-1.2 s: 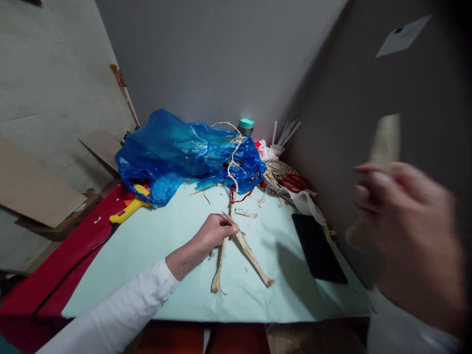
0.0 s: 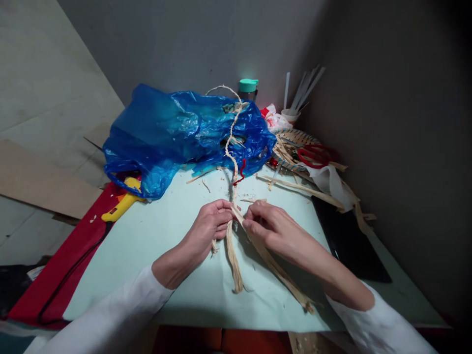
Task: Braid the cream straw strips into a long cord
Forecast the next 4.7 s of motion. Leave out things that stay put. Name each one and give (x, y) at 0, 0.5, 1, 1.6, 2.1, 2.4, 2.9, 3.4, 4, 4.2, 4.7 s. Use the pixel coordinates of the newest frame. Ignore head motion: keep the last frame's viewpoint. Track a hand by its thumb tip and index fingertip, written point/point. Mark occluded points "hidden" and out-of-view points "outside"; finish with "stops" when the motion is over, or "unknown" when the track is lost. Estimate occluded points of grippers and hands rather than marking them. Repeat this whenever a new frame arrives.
cream straw strip: (271, 262) (282, 266) (286, 271) (288, 275) (295, 272) (300, 270) (198, 275) (225, 281) (227, 304) (226, 300) (221, 285)
left hand: (239, 214)/(236, 211) (240, 213)/(239, 211) (240, 214)/(240, 209) (246, 208)/(238, 213) (249, 210)/(248, 214) (246, 212)/(246, 216) (241, 212)/(240, 214) (236, 216)/(233, 208) (247, 244)/(253, 248) (250, 236)/(247, 250) (250, 218)/(245, 220)
right hand: (247, 219)/(250, 230) (250, 223)/(246, 217) (244, 213)/(247, 230) (244, 213)/(246, 228) (258, 219)/(259, 222) (248, 231)/(241, 224) (234, 212)/(236, 222) (234, 214)/(239, 228) (240, 215)/(233, 221) (238, 216)/(235, 221) (237, 218)/(236, 229)

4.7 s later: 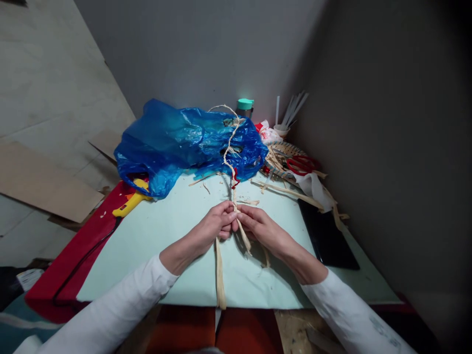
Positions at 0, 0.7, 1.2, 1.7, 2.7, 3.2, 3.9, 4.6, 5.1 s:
cream straw strip: (219, 267) (219, 270) (220, 269) (220, 272) (226, 269) (229, 270) (233, 272) (219, 272) (217, 274)
right hand: (234, 212)/(233, 222) (242, 232)/(238, 230) (245, 216)/(241, 210) (238, 217)/(240, 225) (238, 216)/(232, 219) (240, 219)/(238, 213) (243, 205)/(243, 214) (252, 205)/(246, 203) (256, 208)/(249, 204)

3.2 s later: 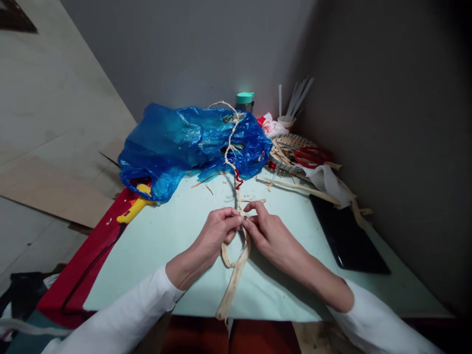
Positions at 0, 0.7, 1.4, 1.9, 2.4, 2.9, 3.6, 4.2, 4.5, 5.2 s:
cream straw strip: (235, 277) (241, 280) (224, 281) (223, 282) (225, 280) (222, 278) (223, 275) (230, 271) stops
red-handled scissors: (308, 157) (308, 157) (308, 157) (308, 157) (308, 157) (302, 157) (256, 223) (261, 221) (260, 218) (258, 215)
left hand: (247, 219)/(242, 223) (247, 217)/(244, 224) (252, 217)/(240, 224) (248, 219)/(240, 223) (245, 213)/(237, 221) (242, 211)/(240, 219) (238, 217)/(236, 214) (239, 215)/(236, 210) stops
right hand: (245, 220)/(244, 213) (248, 205)/(249, 215) (258, 205)/(252, 202) (263, 207)/(256, 203) (320, 152)/(316, 158) (304, 158)/(304, 149) (255, 239)/(253, 213) (265, 230)/(260, 217) (265, 227)/(258, 212) (265, 224)/(254, 205)

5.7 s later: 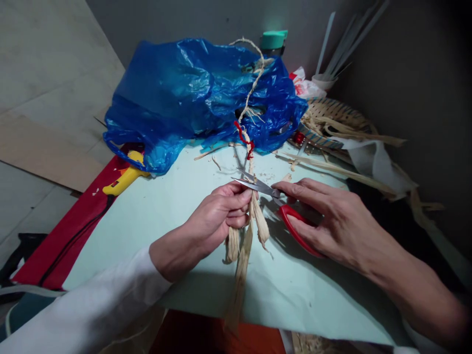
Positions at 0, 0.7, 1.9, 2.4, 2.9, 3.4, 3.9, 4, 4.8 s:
cream straw strip: (243, 270) (240, 277) (232, 269) (224, 272) (232, 272) (233, 279) (232, 274) stops
cream straw strip: (336, 171) (336, 171) (336, 171) (336, 171) (336, 171) (315, 151) (316, 243) (312, 243) (337, 281)
red-handled scissors: (282, 203) (325, 206) (378, 129) stops
left hand: (262, 195)/(259, 193) (262, 200)/(254, 200) (259, 198)/(255, 207) (265, 201)/(259, 211) (266, 198)/(261, 205) (262, 199)/(261, 209) (257, 202)/(260, 207) (258, 202)/(260, 203) (260, 195)/(250, 205)
right hand: (288, 211)/(271, 190) (329, 209)/(308, 184) (253, 195)/(251, 209) (265, 202)/(272, 220) (267, 199)/(278, 226) (329, 161)/(323, 168) (265, 211)/(277, 216) (268, 207)/(277, 216) (283, 245)/(304, 238)

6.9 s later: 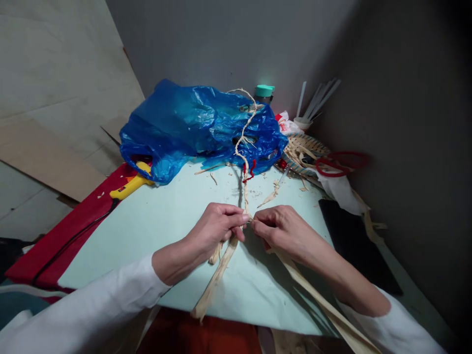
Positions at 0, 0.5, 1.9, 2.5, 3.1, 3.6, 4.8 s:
cream straw strip: (218, 275) (223, 272) (226, 272) (225, 276) (224, 276) (224, 275) (222, 279)
cream straw strip: (310, 288) (299, 317) (291, 262) (255, 207) (247, 220) (263, 202) (260, 205)
left hand: (256, 217)/(252, 226) (250, 217)/(246, 231) (251, 216)/(243, 221) (257, 208)/(246, 221) (255, 213)/(244, 219) (257, 214)/(254, 220) (255, 218)/(248, 223)
right hand: (256, 226)/(268, 243) (250, 224)/(255, 242) (266, 192)/(269, 203) (253, 165)/(259, 167) (254, 176)/(264, 182) (263, 187)/(266, 194) (258, 200)/(262, 197)

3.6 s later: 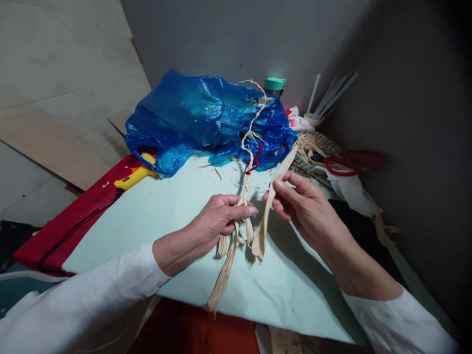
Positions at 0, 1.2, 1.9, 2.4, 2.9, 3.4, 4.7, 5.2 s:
cream straw strip: (226, 269) (223, 273) (230, 276) (217, 263) (222, 267) (224, 266) (225, 275) (223, 269)
cream straw strip: (271, 197) (267, 199) (276, 227) (281, 259) (293, 273) (289, 277) (269, 284) (294, 294)
left hand: (262, 210)/(258, 216) (260, 214)/(252, 219) (247, 198)/(242, 207) (251, 200)/(247, 207) (252, 200)/(247, 206) (253, 199)/(248, 204) (259, 206)/(248, 212) (258, 210)/(251, 216)
right hand: (271, 181)/(273, 189) (264, 195)/(268, 192) (265, 199)/(268, 194) (267, 225)/(263, 225) (264, 228)/(266, 231) (268, 236)/(268, 233) (255, 215)/(254, 229) (258, 217)/(265, 232)

